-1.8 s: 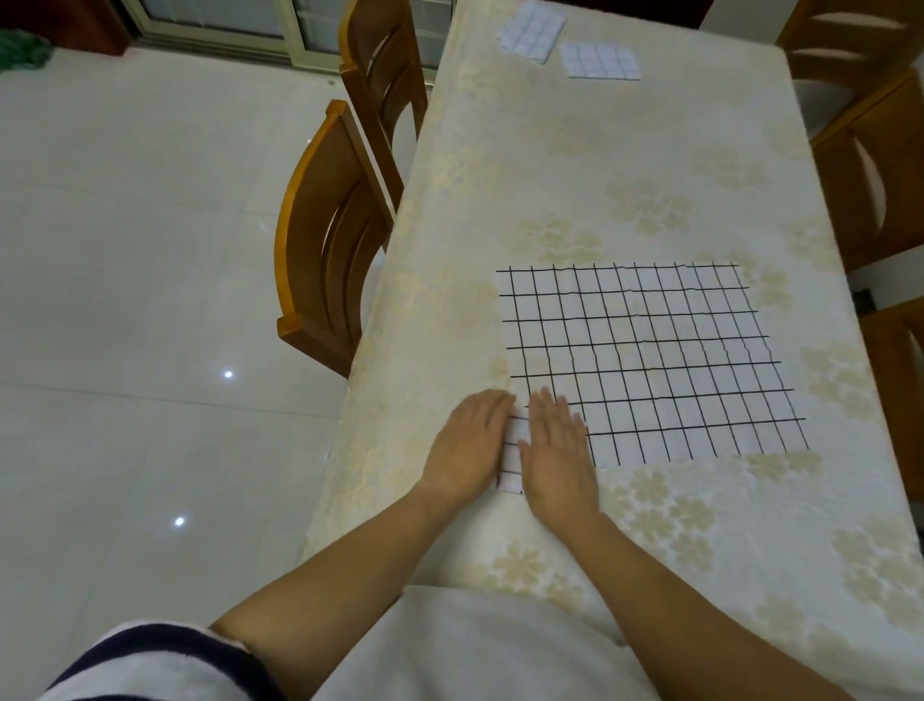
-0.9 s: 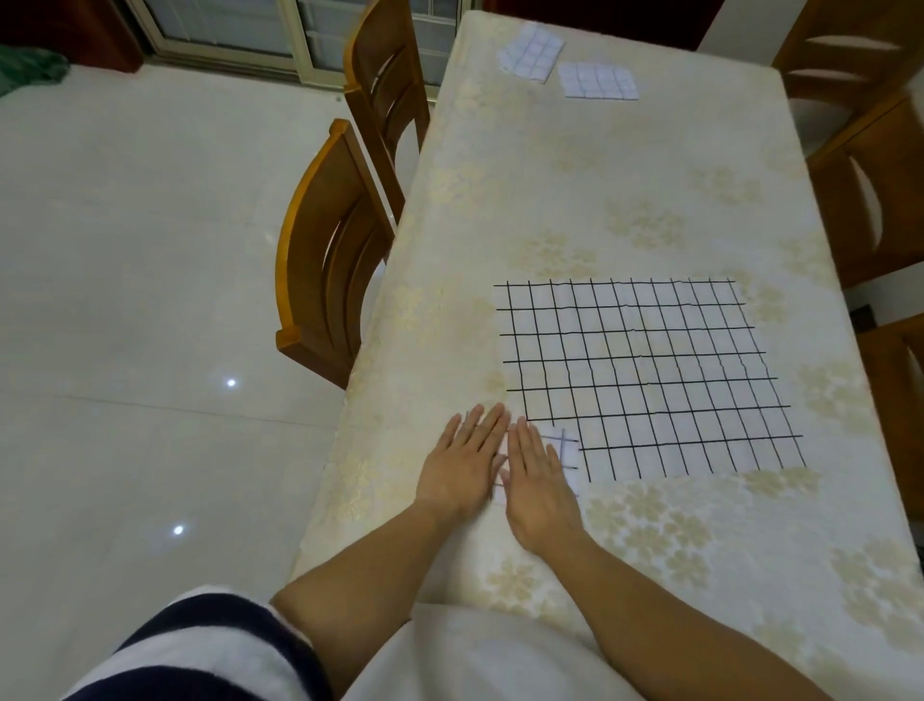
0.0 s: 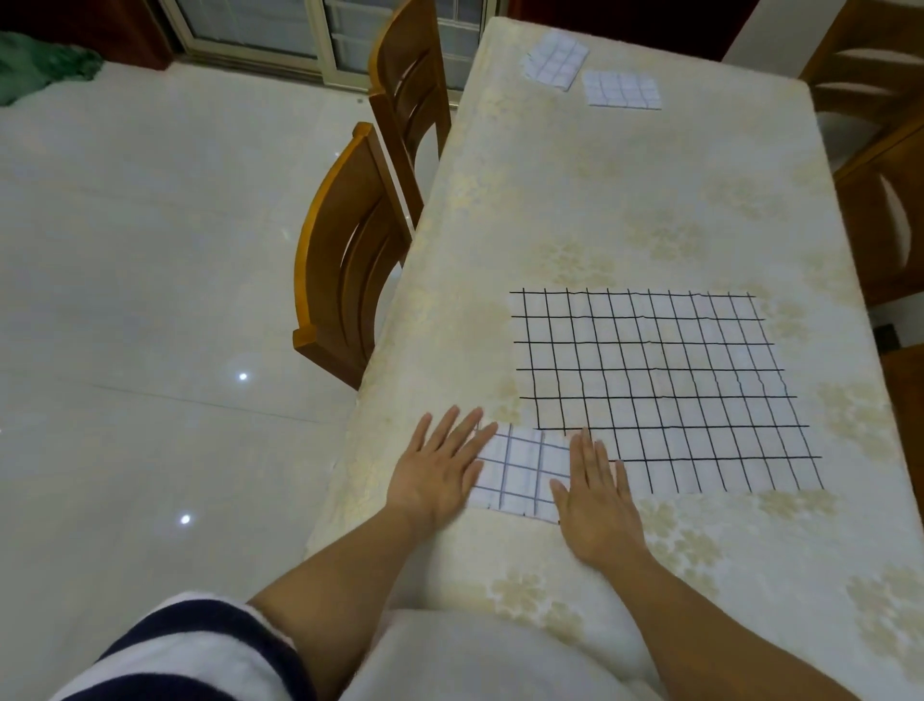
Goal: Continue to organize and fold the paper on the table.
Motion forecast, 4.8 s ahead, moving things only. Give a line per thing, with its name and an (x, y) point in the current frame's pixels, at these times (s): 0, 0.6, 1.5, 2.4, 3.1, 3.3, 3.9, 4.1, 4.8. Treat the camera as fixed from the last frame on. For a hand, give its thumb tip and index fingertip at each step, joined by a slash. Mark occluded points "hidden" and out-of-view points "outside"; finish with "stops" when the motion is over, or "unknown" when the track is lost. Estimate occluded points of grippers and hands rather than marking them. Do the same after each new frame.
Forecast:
small folded grid-patterned paper: (523, 473) (520, 475) (550, 504) outside outside outside outside outside outside
left hand: (480, 457)/(486, 416) (491, 434)/(487, 397) (516, 445)/(517, 452) (351, 656)/(371, 635) outside outside outside outside outside
right hand: (560, 476)/(585, 436) (557, 451)/(575, 421) (605, 470)/(605, 468) (495, 636)/(488, 648) outside outside outside outside outside

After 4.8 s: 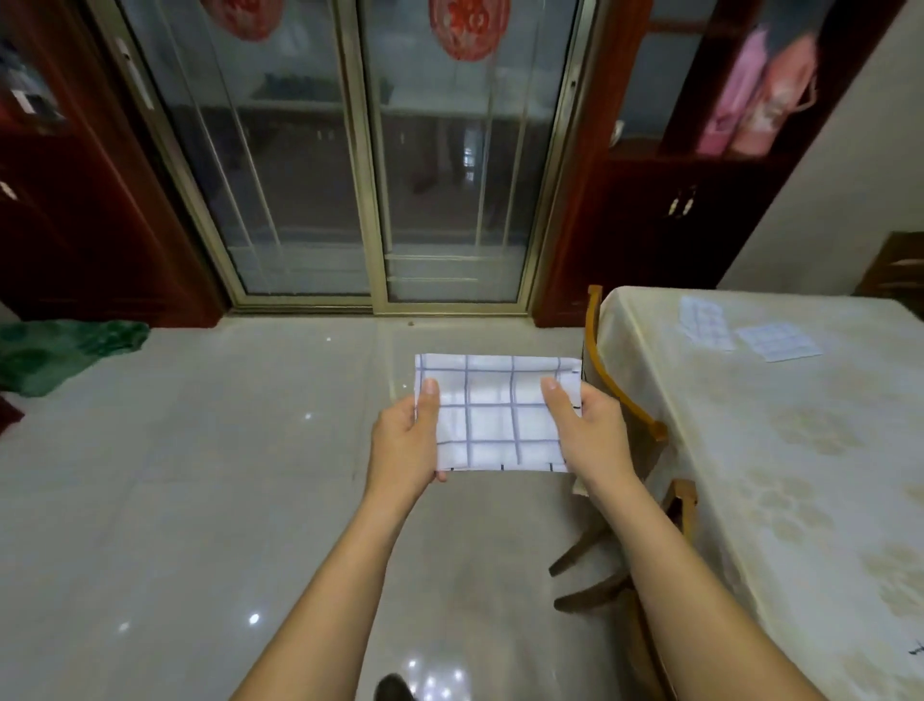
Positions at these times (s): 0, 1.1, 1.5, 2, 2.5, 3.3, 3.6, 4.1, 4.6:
small folded grid-patterned paper: (495, 413) (522, 201) (581, 193) (581, 150) (601, 140) (732, 172) (782, 189) (808, 246) (872, 300)
left hand: (430, 381)/(441, 429) (504, 178)/(504, 193) (567, 166)/(567, 180) (569, 130)/(570, 137) (591, 125)/(593, 132) (731, 155)/(726, 165) (789, 173)/(780, 183) (810, 229)/(814, 238) (855, 284)/(858, 290)
right hand: (548, 379)/(536, 399) (554, 197)/(546, 205) (614, 189)/(607, 195) (610, 143)/(599, 151) (628, 138)/(617, 141) (761, 172)/(743, 178) (807, 192)/(787, 194) (820, 258)/(806, 259) (868, 312)/(863, 312)

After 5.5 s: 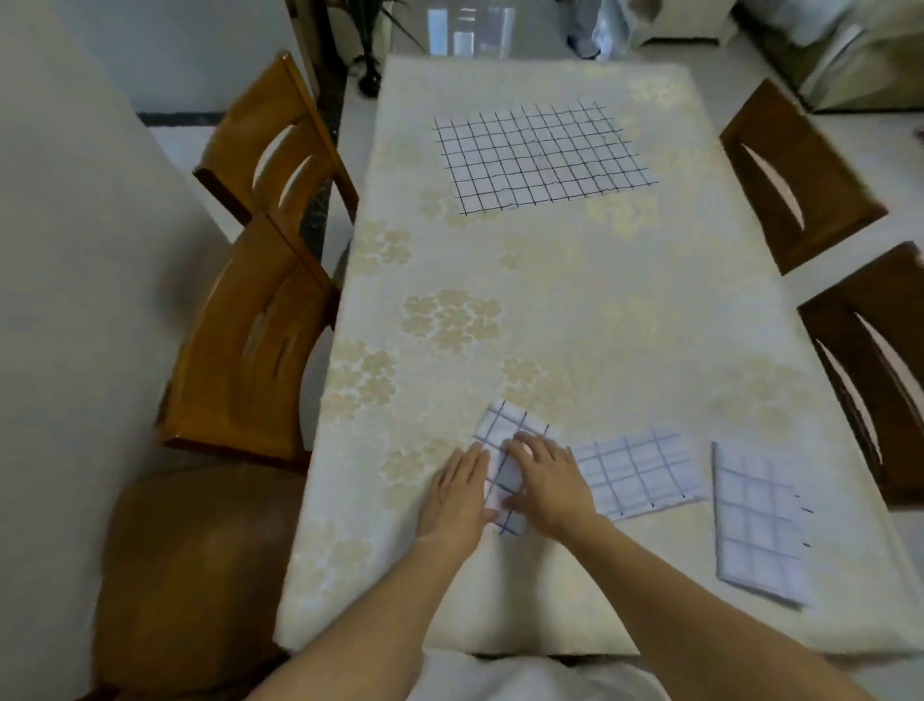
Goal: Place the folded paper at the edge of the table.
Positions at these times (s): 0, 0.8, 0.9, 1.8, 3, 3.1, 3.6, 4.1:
left hand: (501, 498)/(480, 441) (588, 477)/(578, 469) (653, 498)/(638, 484) outside outside outside outside outside
right hand: (502, 504)/(509, 441) (685, 495)/(686, 485) (759, 520)/(758, 504) outside outside outside outside outside

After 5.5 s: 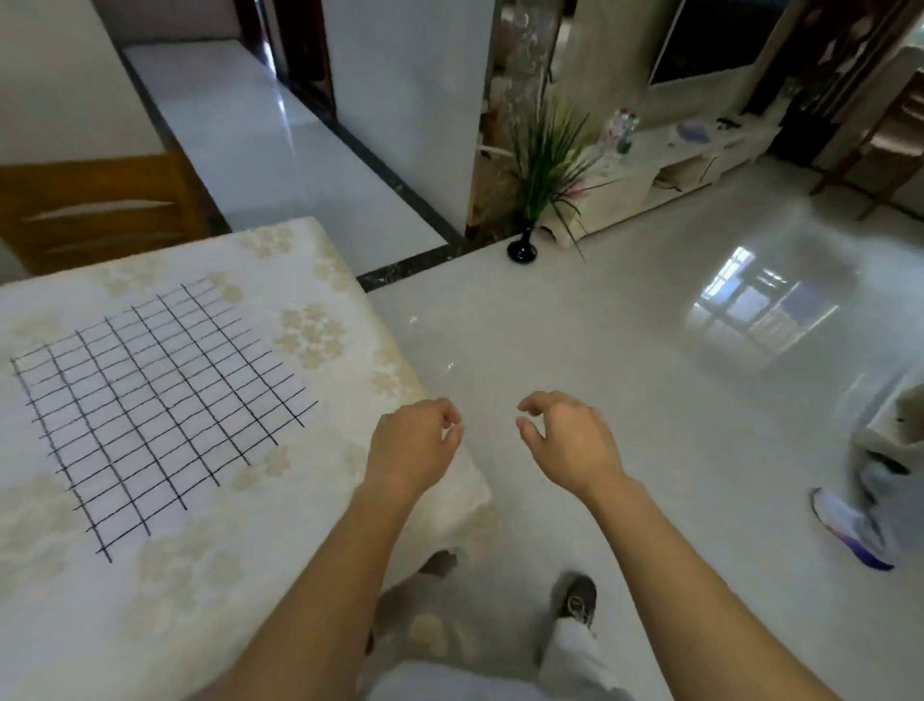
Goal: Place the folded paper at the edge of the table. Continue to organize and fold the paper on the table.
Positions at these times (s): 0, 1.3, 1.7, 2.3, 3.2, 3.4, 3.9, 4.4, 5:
large white grid-patterned paper sheet: (159, 405) (159, 405) (159, 405) (172, 377) (203, 372) (202, 378) (202, 378) (202, 378) (211, 374)
left hand: (460, 419)/(457, 417) (444, 290)/(438, 298) (349, 254)/(340, 258) (288, 351)/(246, 371) (266, 342)/(223, 356) (270, 342)/(222, 358) (193, 352)/(154, 371) (173, 384)/(131, 406) (251, 345)/(188, 368)
right hand: (521, 417)/(522, 404) (483, 262)/(479, 266) (383, 225)/(378, 229) (268, 311)/(227, 305) (266, 319)/(239, 322) (243, 329)/(204, 334) (187, 347)/(147, 354) (156, 357)/(111, 362) (190, 302)/(185, 290)

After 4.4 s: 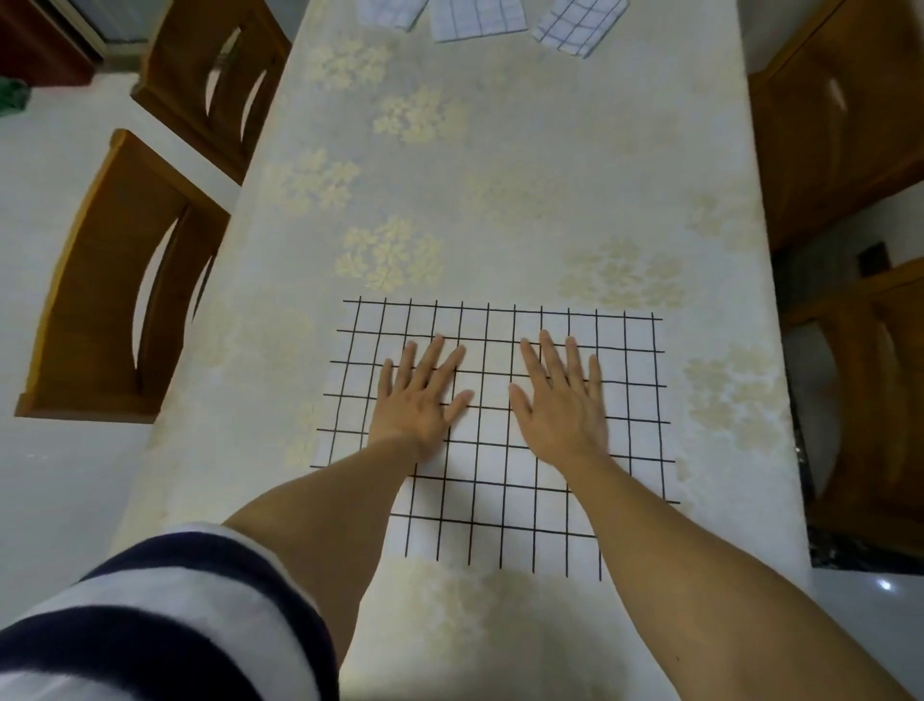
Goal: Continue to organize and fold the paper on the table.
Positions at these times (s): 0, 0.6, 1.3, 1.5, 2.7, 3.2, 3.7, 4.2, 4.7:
large white grid-patterned paper sheet: (494, 422) (493, 434) (512, 454) (496, 452) (410, 432) (416, 437) (416, 430) stops
left hand: (465, 390)/(454, 345) (486, 499)/(479, 413) (458, 501)/(493, 422) (472, 504)/(492, 422) (285, 478)/(300, 433) (315, 492)/(321, 437) (405, 490)/(427, 437) (451, 524)/(478, 449) (460, 526)/(488, 452)
right hand: (517, 385)/(535, 340) (612, 454)/(666, 457) (662, 436)/(676, 402) (577, 430)/(568, 430) (362, 537)/(380, 465) (399, 518)/(427, 452) (471, 458)/(484, 422) (486, 445)/(494, 405) (492, 424)/(499, 385)

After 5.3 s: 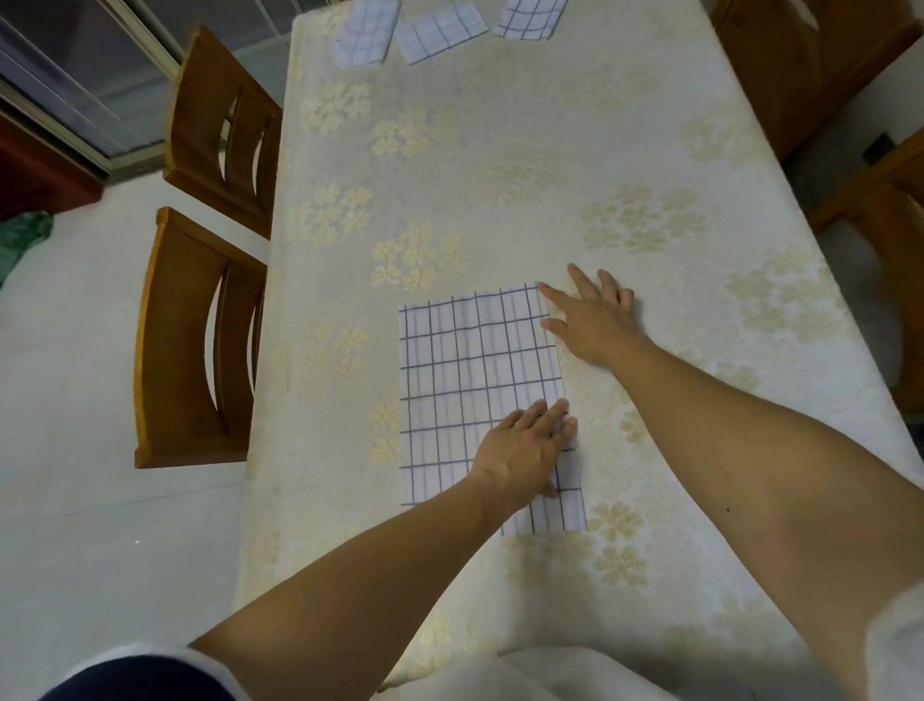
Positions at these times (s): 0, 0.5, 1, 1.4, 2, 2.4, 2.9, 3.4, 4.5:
large white grid-patterned paper sheet: (484, 403) (485, 408) (485, 411) (478, 407) (553, 505) (572, 483) (568, 464) (560, 466) (568, 464)
left hand: (553, 482)/(570, 410) (572, 520)/(586, 460) (579, 533)/(589, 476) (529, 463)/(575, 428) (534, 388)/(534, 391) (459, 403)/(455, 411) (553, 473)/(532, 396) (525, 473)/(494, 370) (563, 509)/(531, 386)
right hand: (545, 320)/(544, 283) (547, 317)/(548, 278) (558, 387)/(579, 366) (572, 465)/(579, 463) (643, 468)/(649, 466) (665, 387)/(673, 399) (533, 438)/(526, 384) (602, 386)/(627, 341) (674, 442)/(698, 468)

